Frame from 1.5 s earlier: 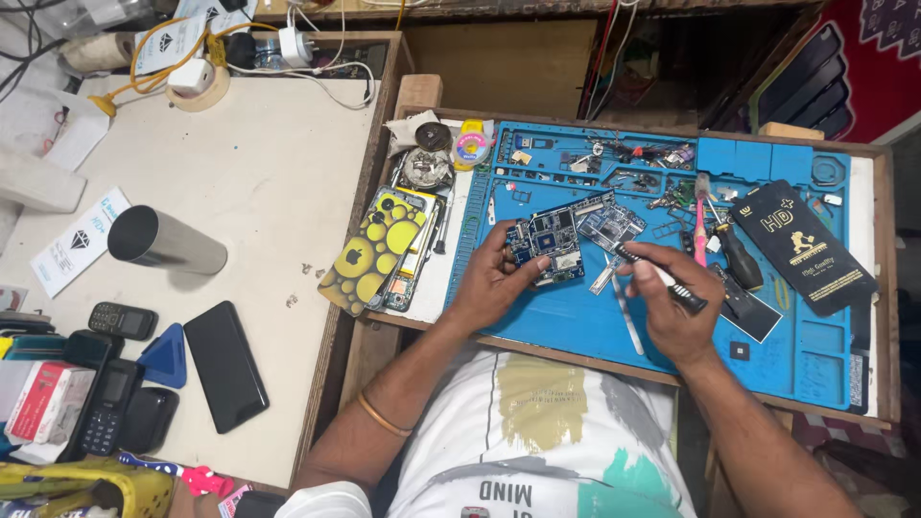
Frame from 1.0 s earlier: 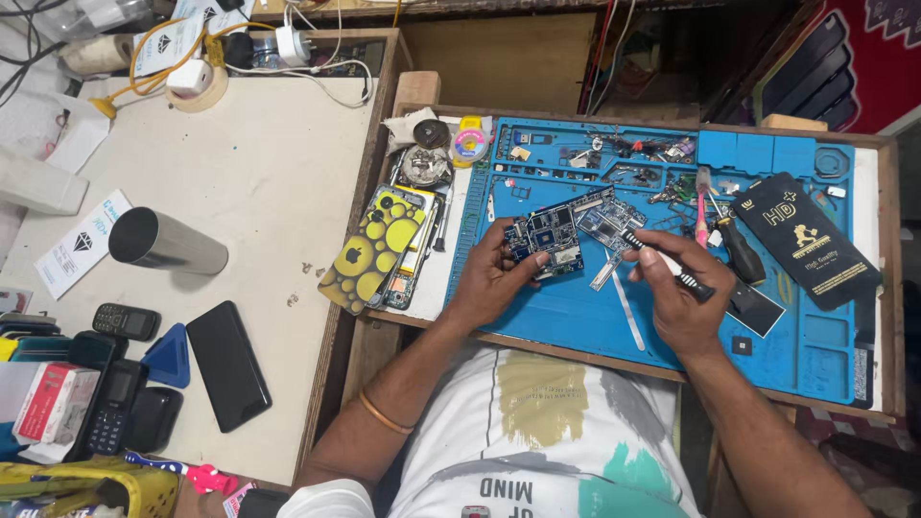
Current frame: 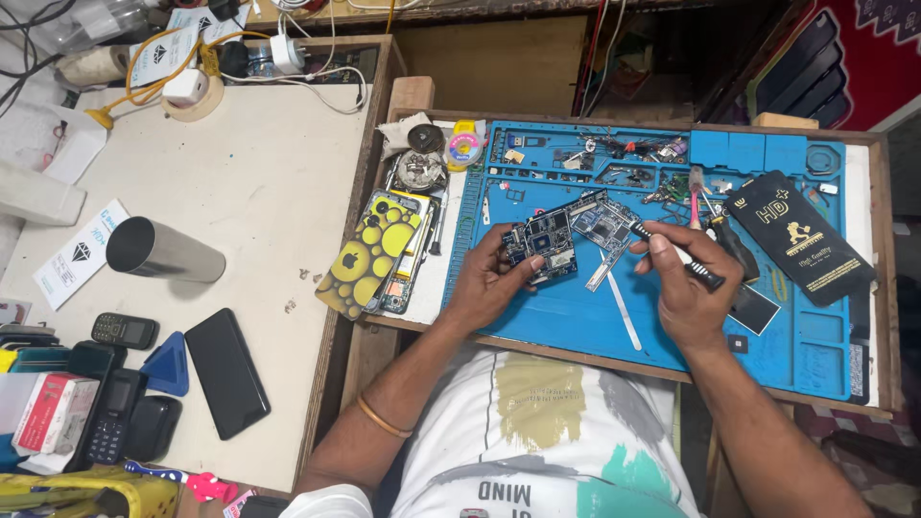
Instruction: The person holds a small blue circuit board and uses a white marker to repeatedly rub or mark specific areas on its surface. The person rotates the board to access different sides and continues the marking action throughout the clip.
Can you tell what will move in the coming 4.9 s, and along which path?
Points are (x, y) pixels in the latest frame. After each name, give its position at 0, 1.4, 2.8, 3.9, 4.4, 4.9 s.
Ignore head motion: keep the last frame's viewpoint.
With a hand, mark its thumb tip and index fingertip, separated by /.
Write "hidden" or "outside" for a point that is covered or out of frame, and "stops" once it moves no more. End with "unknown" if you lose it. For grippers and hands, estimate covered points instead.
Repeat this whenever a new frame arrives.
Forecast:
small blue circuit board: (545, 242) (552, 248) (545, 242) (543, 254) (563, 317) (547, 312)
white and black marker-like tool: (679, 255) (672, 268) (680, 258) (679, 282) (717, 331) (669, 337)
left hand: (538, 261)/(531, 231) (543, 267)/(540, 235) (535, 263)/(531, 230) (540, 273)/(535, 242) (560, 335)/(546, 286) (544, 327)/(526, 276)
right hand: (656, 241)/(647, 226) (646, 254)/(637, 241) (654, 242)/(648, 229) (658, 272)/(642, 260) (699, 323)/(696, 306) (658, 331)/(649, 305)

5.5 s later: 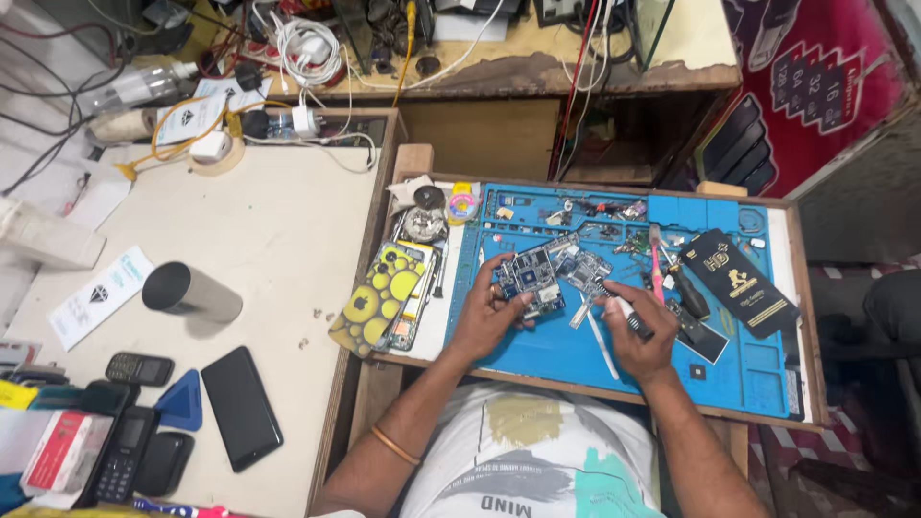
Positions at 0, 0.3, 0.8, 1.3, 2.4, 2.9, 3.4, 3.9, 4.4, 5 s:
small blue circuit board: (532, 278) (530, 272) (536, 249) (540, 247) (543, 247) (543, 248) (541, 249) (535, 251) (531, 249) (535, 260)
white and black marker-like tool: (625, 309) (631, 305) (633, 279) (628, 278) (640, 273) (650, 271) (648, 273) (671, 256) (611, 287) (575, 298)
left hand: (528, 299)/(512, 257) (523, 285)/(510, 251) (527, 262)/(517, 231) (530, 261)/(522, 231) (533, 263)/(527, 230) (533, 262)/(526, 231) (531, 263)/(525, 231) (524, 262)/(516, 230) (522, 256)/(512, 210) (524, 262)/(525, 226)
right hand: (610, 300)/(608, 283) (616, 290)/(610, 280) (617, 270)/(621, 249) (612, 273)/(612, 253) (624, 265)/(619, 248) (633, 261)/(628, 246) (632, 264)/(625, 250) (660, 245)/(655, 230) (594, 282)/(599, 261) (563, 298)/(563, 274)

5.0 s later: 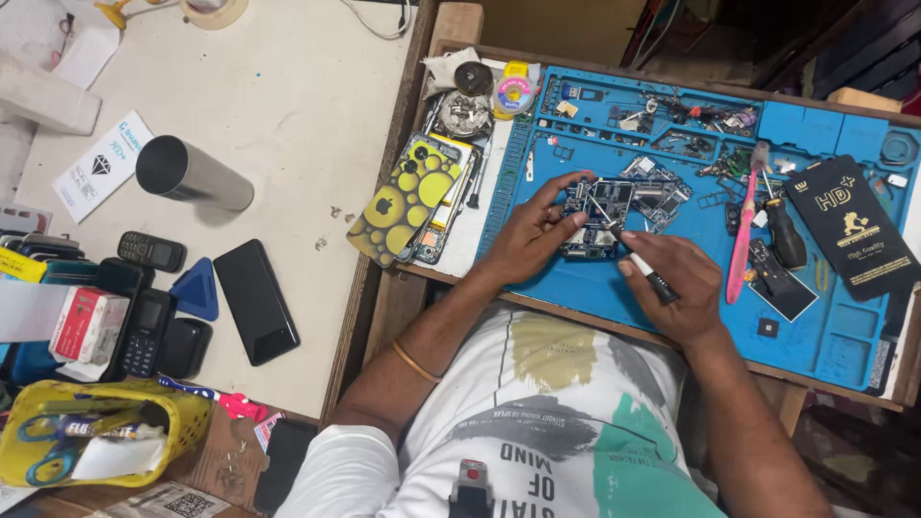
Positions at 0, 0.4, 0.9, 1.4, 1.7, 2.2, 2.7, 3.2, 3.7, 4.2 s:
small blue circuit board: (596, 216) (605, 222) (601, 217) (588, 199) (581, 191) (625, 207) (633, 207) stops
white and black marker-like tool: (639, 265) (638, 260) (634, 261) (675, 258) (662, 257) (678, 248) (687, 250) (695, 254) stops
left hand: (584, 218)/(589, 174) (588, 224)/(595, 181) (587, 219)/(593, 173) (569, 195)/(567, 164) (551, 185)/(555, 167) (588, 239)/(585, 191) (604, 268)/(596, 168) stops
right hand: (623, 262)/(628, 237) (620, 260)/(625, 235) (618, 261)/(622, 237) (656, 245)/(654, 227) (633, 250)/(634, 232) (649, 234)/(636, 240) (657, 233)/(643, 240) (665, 231)/(644, 244) stops

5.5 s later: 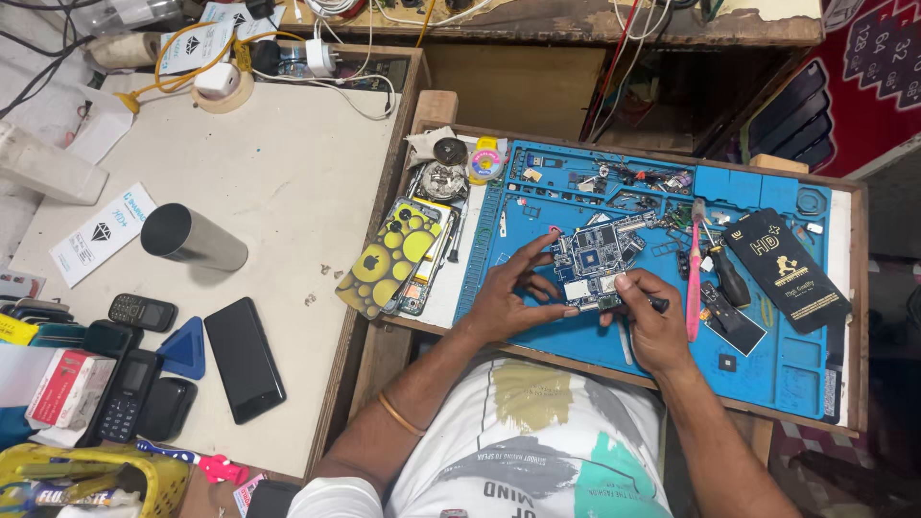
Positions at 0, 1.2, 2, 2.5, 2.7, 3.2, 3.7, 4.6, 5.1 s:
left hand: (567, 318)/(552, 233) (564, 314)/(548, 233) (563, 312)/(555, 233) (564, 309)/(554, 232) (563, 304)/(558, 233) (564, 312)/(558, 231) (565, 319)/(556, 238) (566, 316)/(559, 234) (556, 299)/(546, 226)

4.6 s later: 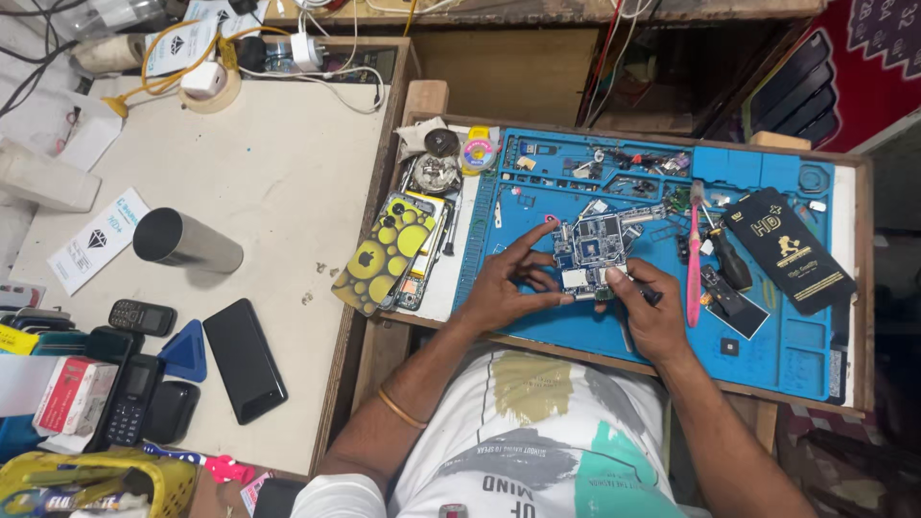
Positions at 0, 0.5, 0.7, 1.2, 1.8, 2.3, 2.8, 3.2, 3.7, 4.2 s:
small blue circuit board: (591, 253) (579, 244) (578, 244) (581, 245) (580, 247) (576, 247) (576, 243) stops
left hand: (563, 305)/(554, 223) (553, 288)/(541, 215) (552, 288)/(542, 212) (546, 276)/(545, 226) (537, 253)/(549, 248) (535, 251)/(545, 242) (542, 263)/(546, 236) (540, 259)/(538, 228) (548, 272)/(537, 218) (554, 280)/(536, 215)
right hand: (612, 274)/(597, 278) (612, 274)/(601, 272) (606, 277)/(598, 270) (599, 281)/(597, 272) (600, 282)/(598, 272) (593, 288)/(598, 272) (598, 282)/(601, 266) stops

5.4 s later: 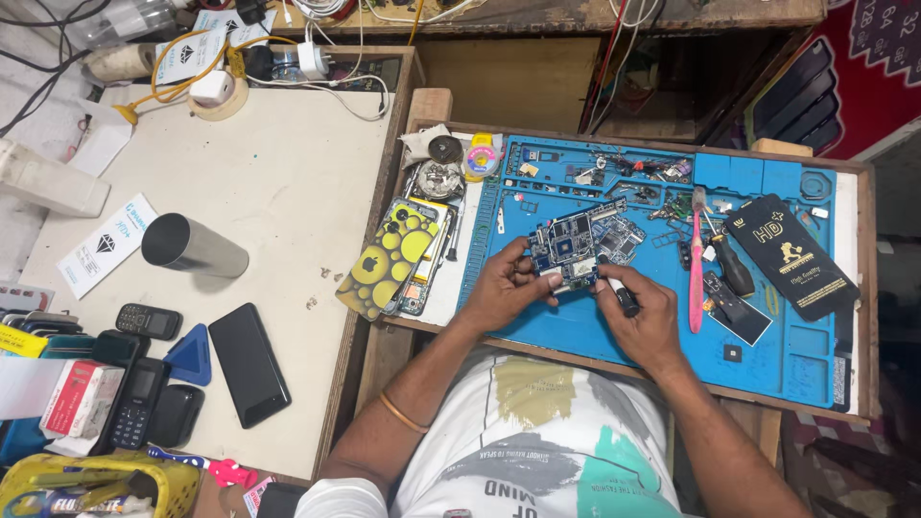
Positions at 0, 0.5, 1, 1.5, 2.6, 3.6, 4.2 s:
small blue circuit board: (566, 250) (564, 248) (571, 259) (549, 232) (564, 247) (564, 253) (557, 248)
left hand: (555, 281)/(555, 248) (549, 271)/(551, 251) (554, 279)/(559, 261) (535, 251)/(538, 231) (548, 266)/(554, 244) (548, 272)/(554, 250) (543, 264)/(547, 242)
right hand: (600, 283)/(600, 266) (602, 286)/(600, 275) (597, 290)/(600, 275) (612, 292)/(617, 256) (594, 295)/(593, 266) (605, 290)/(605, 260) (604, 294)/(601, 267)

